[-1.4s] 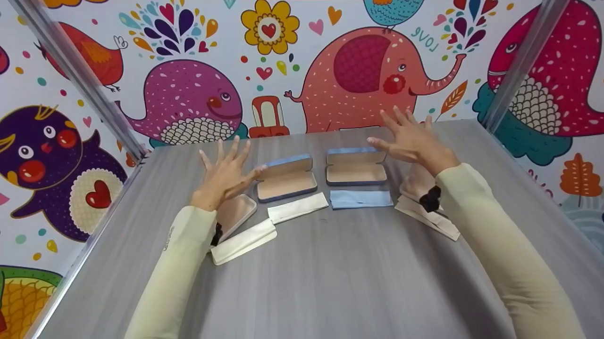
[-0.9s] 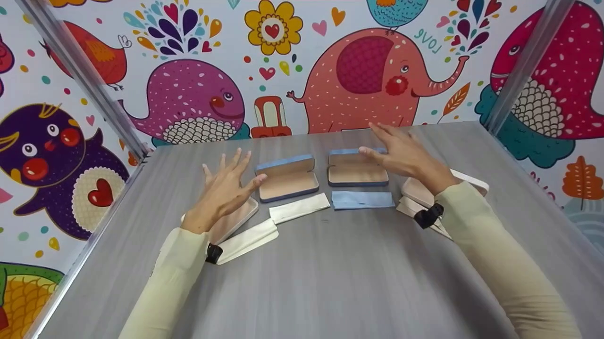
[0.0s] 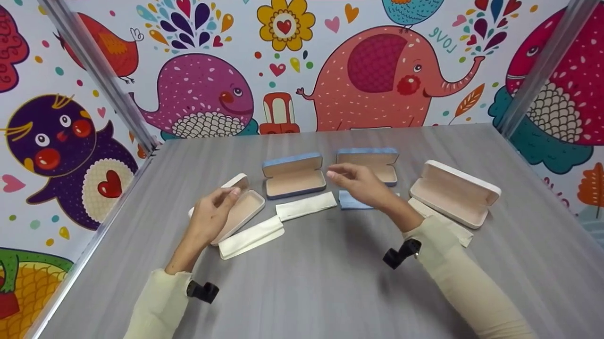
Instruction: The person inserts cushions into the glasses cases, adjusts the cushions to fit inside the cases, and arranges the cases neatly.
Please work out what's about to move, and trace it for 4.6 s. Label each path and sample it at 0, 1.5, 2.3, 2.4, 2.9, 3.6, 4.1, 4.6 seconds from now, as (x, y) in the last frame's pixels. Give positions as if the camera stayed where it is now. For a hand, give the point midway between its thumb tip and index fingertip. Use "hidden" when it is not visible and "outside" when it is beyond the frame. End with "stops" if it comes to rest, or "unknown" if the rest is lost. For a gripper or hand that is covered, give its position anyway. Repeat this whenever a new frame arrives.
cream folded cloth: (251, 237) (251, 237) (251, 238) (251, 238) (249, 240) (243, 228) (236, 218) (231, 213)
left hand: (237, 195) (217, 255) (222, 256) (222, 256) (220, 257) (214, 242) (208, 237) (206, 234)
right hand: (327, 177) (280, 229) (281, 237) (281, 238) (281, 235) (271, 218) (262, 207) (255, 200)

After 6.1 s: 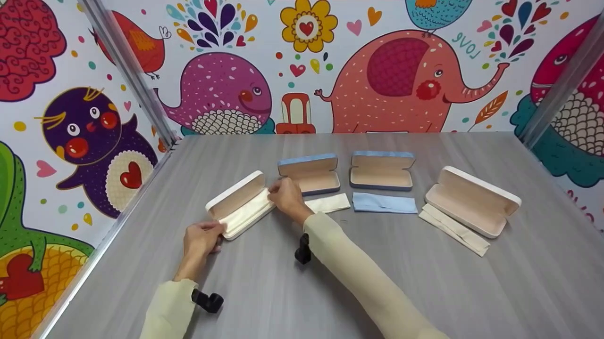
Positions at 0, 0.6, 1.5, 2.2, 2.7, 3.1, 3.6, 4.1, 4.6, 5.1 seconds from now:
left hand: (222, 230) (202, 219) (213, 212) (214, 215) (220, 217) (221, 220) (223, 222) (223, 225) stops
right hand: (269, 198) (264, 176) (260, 182) (262, 183) (264, 187) (263, 189) (263, 192) (266, 194) (267, 197) (270, 200)

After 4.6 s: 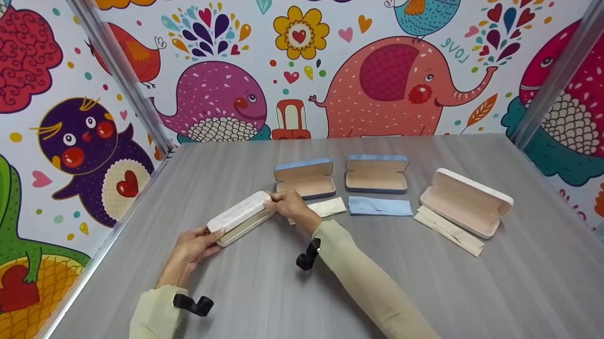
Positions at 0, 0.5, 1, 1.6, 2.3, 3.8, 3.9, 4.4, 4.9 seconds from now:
left hand: (219, 234) (219, 235) (216, 234) (215, 233) (223, 214) (286, 213) (289, 215) (289, 222) (289, 224)
right hand: (264, 202) (266, 206) (267, 207) (266, 206) (287, 188) (339, 197) (340, 198) (339, 202) (338, 207)

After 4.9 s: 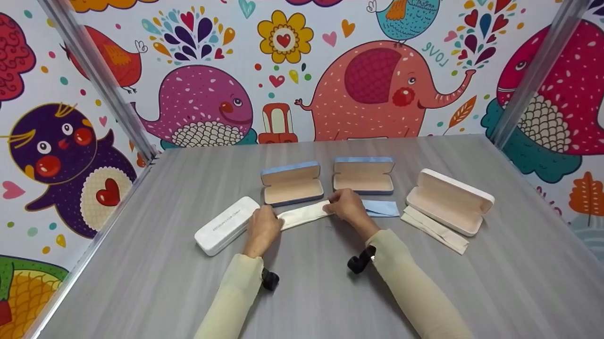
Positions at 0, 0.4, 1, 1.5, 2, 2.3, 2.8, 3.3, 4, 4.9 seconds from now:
cream folded cloth: (305, 215) (305, 215) (304, 206) (299, 200) (294, 193) (293, 190) (293, 188) (292, 191) stops
left hand: (277, 228) (278, 223) (278, 214) (274, 207) (269, 197) (268, 194) (266, 194) (266, 196) (261, 194) (261, 177)
right hand: (327, 209) (327, 209) (328, 201) (324, 195) (319, 190) (317, 188) (316, 185) (315, 187) (318, 183) (315, 168)

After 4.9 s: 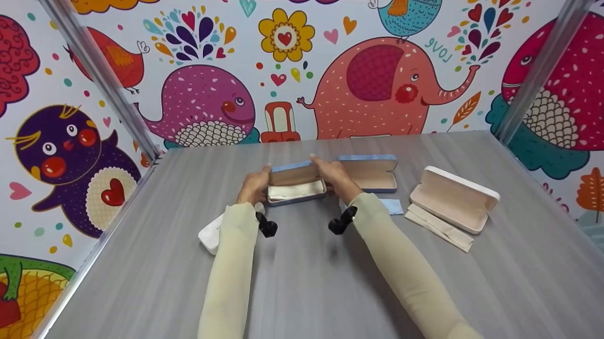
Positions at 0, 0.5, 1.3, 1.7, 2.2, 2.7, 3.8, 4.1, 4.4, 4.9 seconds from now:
left hand: (264, 176) (267, 177) (269, 181) (269, 182) (271, 186) (271, 189) (270, 197) (272, 198) (272, 199) (272, 186)
right hand: (318, 167) (321, 171) (318, 173) (318, 176) (320, 176) (319, 183) stops

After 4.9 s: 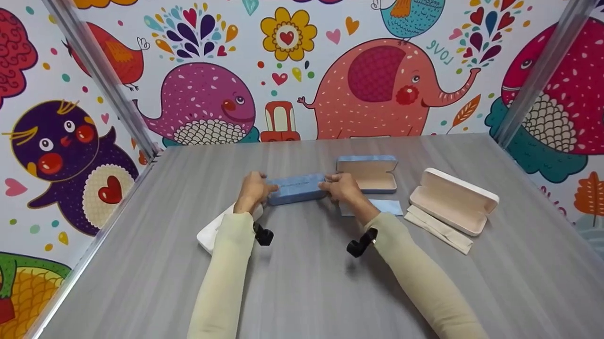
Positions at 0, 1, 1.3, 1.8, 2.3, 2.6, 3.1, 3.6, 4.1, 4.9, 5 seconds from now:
light blue folded cloth: (385, 207) (385, 207) (385, 207) (385, 207) (381, 205) (383, 205) (385, 205) (382, 202) (383, 195) (379, 178) (378, 177)
left hand: (272, 186) (313, 183) (325, 193) (344, 200) (343, 202) (343, 204) (345, 207) (342, 203) (346, 196) (344, 183) (342, 181)
right hand: (322, 184) (360, 180) (376, 186) (391, 197) (392, 202) (392, 205) (393, 209) (391, 208) (389, 202) (393, 183) (393, 181)

